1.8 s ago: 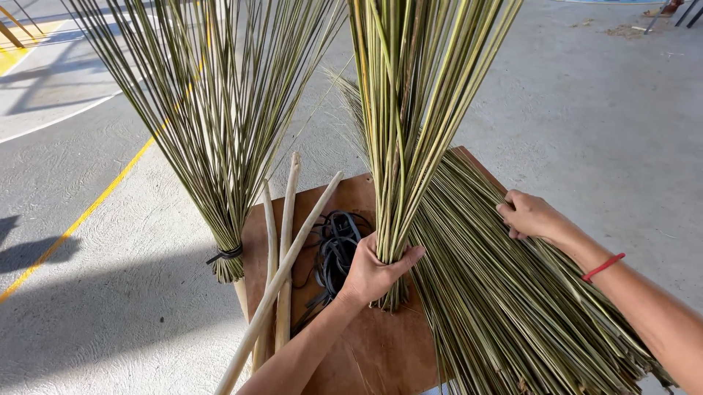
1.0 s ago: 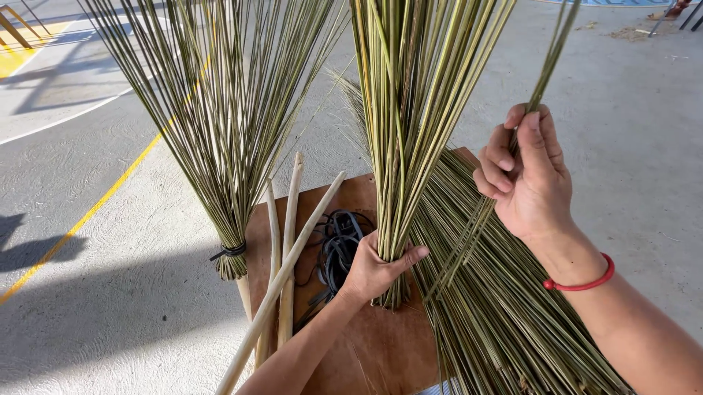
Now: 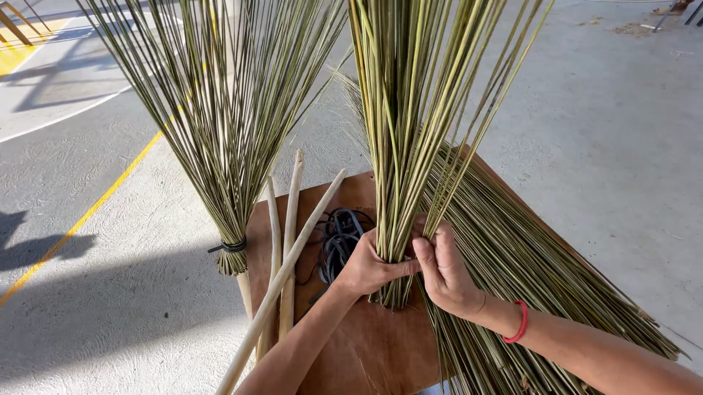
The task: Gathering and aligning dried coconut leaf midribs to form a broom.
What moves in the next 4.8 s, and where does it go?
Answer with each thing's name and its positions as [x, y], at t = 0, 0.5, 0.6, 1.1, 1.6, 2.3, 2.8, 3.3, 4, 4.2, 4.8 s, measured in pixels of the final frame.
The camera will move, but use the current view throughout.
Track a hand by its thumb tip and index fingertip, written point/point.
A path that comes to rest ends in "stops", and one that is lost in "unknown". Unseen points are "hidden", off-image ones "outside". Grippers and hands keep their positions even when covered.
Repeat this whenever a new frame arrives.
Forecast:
large untied bundle of coconut midribs: [404, 143] [487, 137] [488, 142] [499, 146] [551, 221] [559, 235] [529, 170] [414, 140] [406, 136] [401, 141] [431, 136]
tied midrib broom with wooden handle: [230, 208] [230, 208] [230, 208] [230, 208] [228, 195] [227, 191] [228, 194] [227, 202] stops
left hand: [422, 265]/[418, 239] [439, 267]/[430, 254] [444, 267]/[434, 254] [424, 275]/[397, 221] [262, 181]/[173, 147] [261, 191]/[169, 150] [258, 190]/[185, 153] [249, 184]/[156, 147] [419, 283]/[389, 217] [430, 252]/[414, 254] [430, 247]/[419, 239]
right hand: [418, 243]/[409, 223] [404, 212]/[408, 197] [412, 205]/[414, 191] [406, 219]/[416, 213] [435, 254]/[453, 247] [427, 278]/[444, 266] [406, 248]/[424, 242] [373, 226]/[377, 217] [364, 204]/[355, 187] [372, 192]/[350, 159] [402, 202]/[371, 111]

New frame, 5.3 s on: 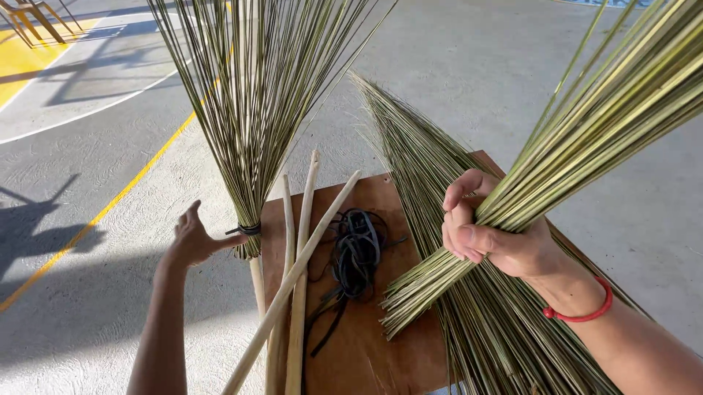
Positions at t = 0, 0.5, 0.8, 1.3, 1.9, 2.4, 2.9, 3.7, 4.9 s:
large untied bundle of coconut midribs: [549, 170] [566, 173] [559, 166] [560, 150] [547, 147] [531, 138] [500, 130] [371, 145] [383, 139]
tied midrib broom with wooden handle: [246, 197] [252, 181] [306, 117] [423, 179] [425, 184] [425, 183] [415, 180] stops
left hand: [248, 247]/[200, 205] [261, 208]/[246, 196] [302, 149]/[293, 127] [397, 203]/[400, 180] [401, 218]/[396, 174] [407, 217]/[399, 177] [373, 155]/[381, 145] [413, 212]/[409, 207] [417, 209]/[417, 206]
right hand: [462, 237]/[452, 208] [463, 236]/[459, 217] [458, 232]/[456, 219] [460, 223]/[460, 215] [459, 211]/[458, 204] [455, 199]/[453, 191] [435, 173]/[433, 164] [428, 236]/[450, 238] [576, 201]/[564, 197]

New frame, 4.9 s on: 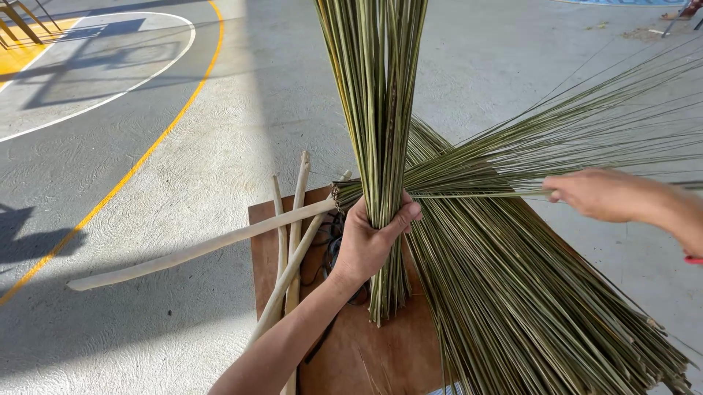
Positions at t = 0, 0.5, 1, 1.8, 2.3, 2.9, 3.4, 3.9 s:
large untied bundle of coconut midribs: [379, 137] [371, 138] [389, 138] [396, 140] [417, 137] [401, 138] [380, 145] [384, 142]
small bunch of coconut midribs: [538, 194] [551, 171] [577, 124] [433, 135] hidden hidden hidden hidden
left hand: [415, 209]/[415, 205] [412, 215]/[410, 216] [421, 209]/[414, 211] [426, 224]/[405, 187] [425, 224]/[410, 207] [423, 237]/[417, 231] [419, 233]/[408, 246] [421, 233]/[410, 245]

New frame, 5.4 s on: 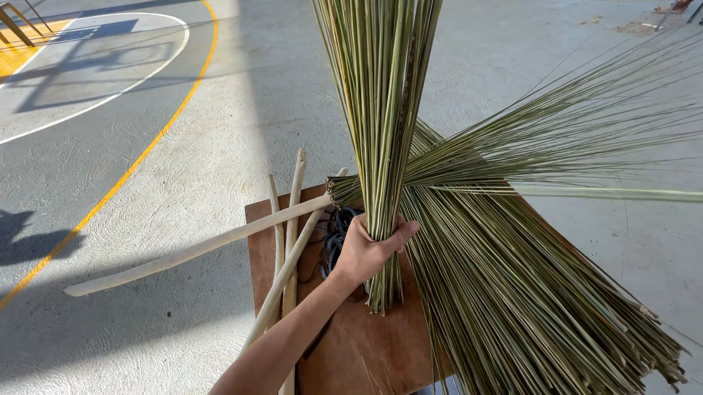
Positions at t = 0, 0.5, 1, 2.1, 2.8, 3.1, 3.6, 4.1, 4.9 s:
large untied bundle of coconut midribs: [381, 132] [376, 129] [372, 129] [378, 138] [394, 135] [353, 144] [334, 148] [325, 148] [343, 148]
left hand: [418, 229]/[403, 241] [417, 225]/[405, 240] [417, 216]/[404, 230] [412, 233]/[408, 221] [426, 250]/[419, 237] [411, 238]/[402, 251] [395, 227]/[381, 240] [388, 223]/[375, 238] [396, 227]/[386, 237]

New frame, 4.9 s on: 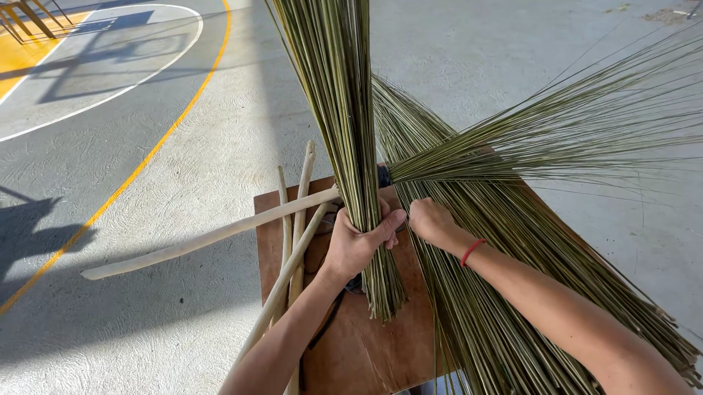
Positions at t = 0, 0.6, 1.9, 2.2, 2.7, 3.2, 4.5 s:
large untied bundle of coconut midribs: [346, 132] [348, 132] [347, 123] [360, 119] [376, 121] [417, 109] [412, 113]
few thin coconut midribs: hidden [424, 209] hidden [465, 61] hidden hidden hidden
left hand: [400, 213]/[389, 224] [398, 213]/[387, 225] [402, 200]/[388, 215] [409, 212]/[390, 220] [410, 207]/[394, 188] [432, 227]/[415, 211] [437, 213]/[423, 211]
right hand: [410, 220]/[421, 226] [422, 207]/[425, 213] unknown

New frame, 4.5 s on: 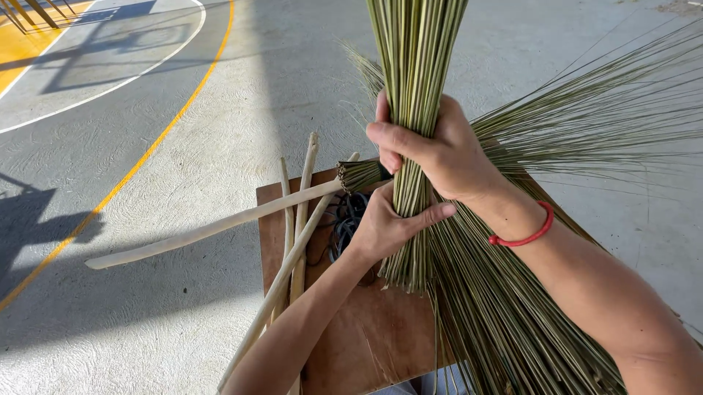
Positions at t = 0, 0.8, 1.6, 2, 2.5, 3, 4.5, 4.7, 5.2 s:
large untied bundle of coconut midribs: [415, 110] [430, 113] [407, 109] [392, 110] [384, 115] [376, 112] [379, 110] [386, 109] [399, 111]
left hand: [440, 211]/[426, 209] [339, 231]/[347, 224] [338, 250]/[343, 240] [406, 216]/[398, 180] [415, 205]/[406, 206] [410, 202]/[401, 203] [409, 207]/[399, 209] [413, 206]/[402, 208] [417, 208]/[401, 194]
right hand: [377, 136]/[378, 129] [390, 114]/[392, 117] [368, 145]/[374, 141] [355, 140]/[361, 136] [412, 212]/[427, 214] [403, 209]/[427, 210] [435, 206]/[438, 211] [407, 202]/[412, 214] [391, 244]/[370, 209]

